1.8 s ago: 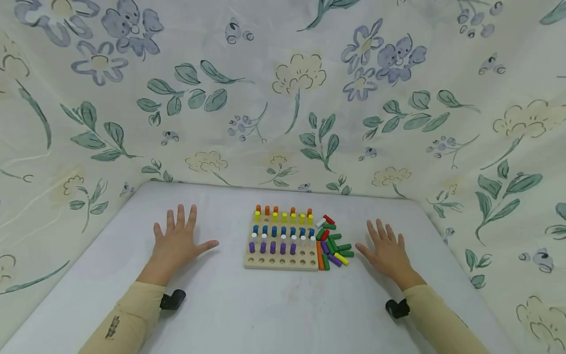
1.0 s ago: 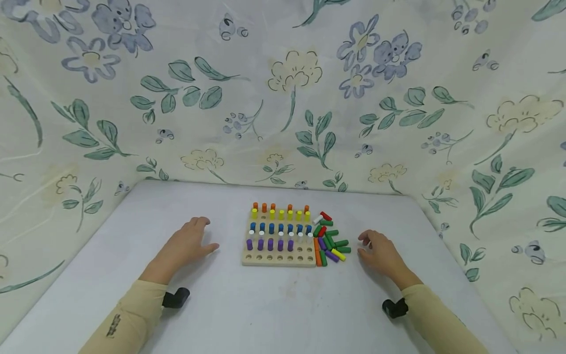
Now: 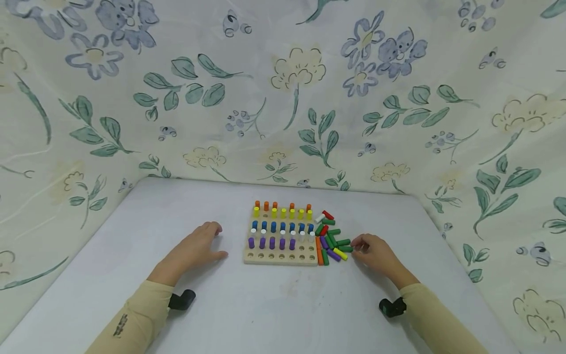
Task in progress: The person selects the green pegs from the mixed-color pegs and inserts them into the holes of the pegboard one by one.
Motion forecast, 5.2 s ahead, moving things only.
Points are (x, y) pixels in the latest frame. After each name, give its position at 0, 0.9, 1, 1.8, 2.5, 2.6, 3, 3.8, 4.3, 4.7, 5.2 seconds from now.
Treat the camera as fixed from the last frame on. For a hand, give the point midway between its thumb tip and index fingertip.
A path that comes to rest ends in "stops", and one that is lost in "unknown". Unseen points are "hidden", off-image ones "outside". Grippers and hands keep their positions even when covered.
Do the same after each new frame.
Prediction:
left hand: (212, 241) (220, 244) (221, 244) (228, 244) (236, 242) stops

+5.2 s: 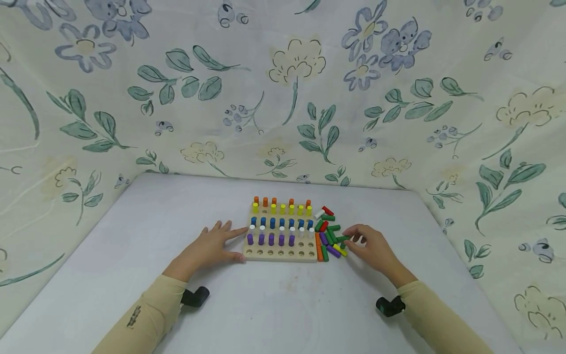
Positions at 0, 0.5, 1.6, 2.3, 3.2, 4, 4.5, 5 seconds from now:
green peg: (343, 243) (337, 244) (323, 247) (311, 247) (298, 249) (287, 249) (280, 249) (271, 249)
right hand: (329, 238) (321, 239) (307, 240) (297, 241) (282, 243) (271, 243) (264, 243) (255, 243)

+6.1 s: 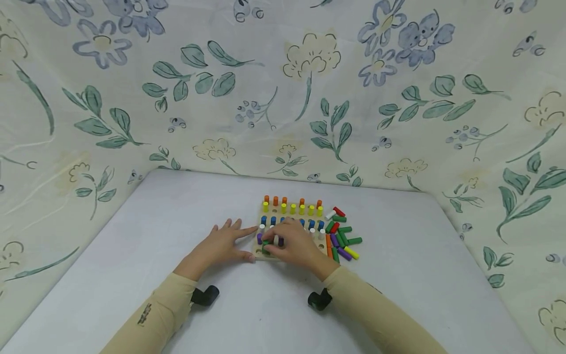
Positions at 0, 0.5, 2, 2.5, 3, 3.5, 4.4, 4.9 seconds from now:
right hand: (249, 243) (245, 244) (249, 243) (256, 244) (259, 245) (266, 245) (273, 246) (280, 247)

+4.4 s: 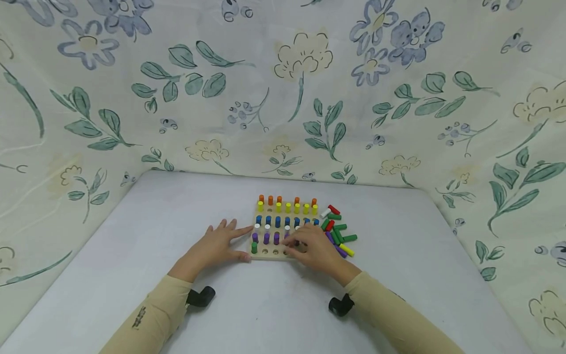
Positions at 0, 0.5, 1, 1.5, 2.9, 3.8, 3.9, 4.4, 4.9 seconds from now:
right hand: (270, 246) (276, 247) (283, 247) (287, 248) (304, 249) (311, 249) (311, 250) (312, 249) (315, 244)

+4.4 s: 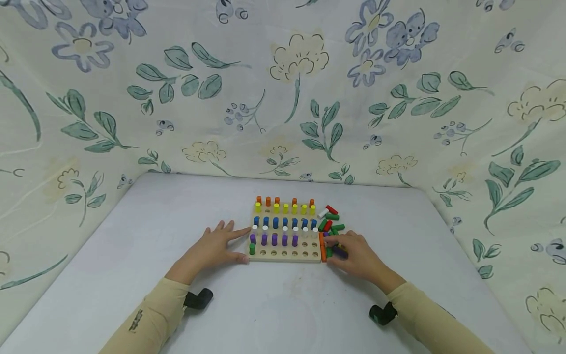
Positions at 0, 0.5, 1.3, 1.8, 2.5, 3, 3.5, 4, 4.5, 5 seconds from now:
green peg: (329, 252) (330, 254) (332, 253) (332, 253) (332, 253) (331, 252) (328, 251) (323, 251) (317, 252) (312, 252)
right hand: (310, 249) (313, 245) (314, 247) (316, 250) (316, 250) (314, 247) (312, 247) (307, 245) (301, 247) (296, 247)

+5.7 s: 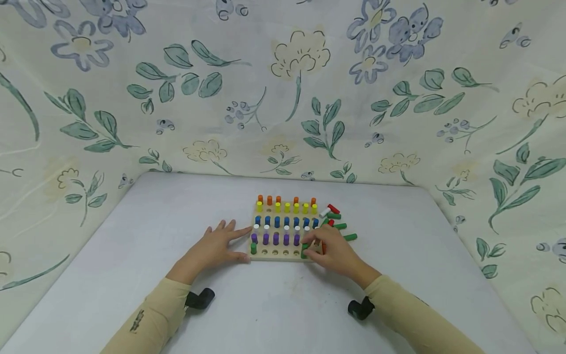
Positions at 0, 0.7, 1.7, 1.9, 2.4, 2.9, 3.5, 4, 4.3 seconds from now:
green peg: (305, 251) (296, 250) (283, 250) (282, 250) (278, 249) (272, 248) (266, 248) stops
right hand: (289, 246) (280, 246) (267, 245) (266, 245) (262, 244) (257, 244) (250, 244) stops

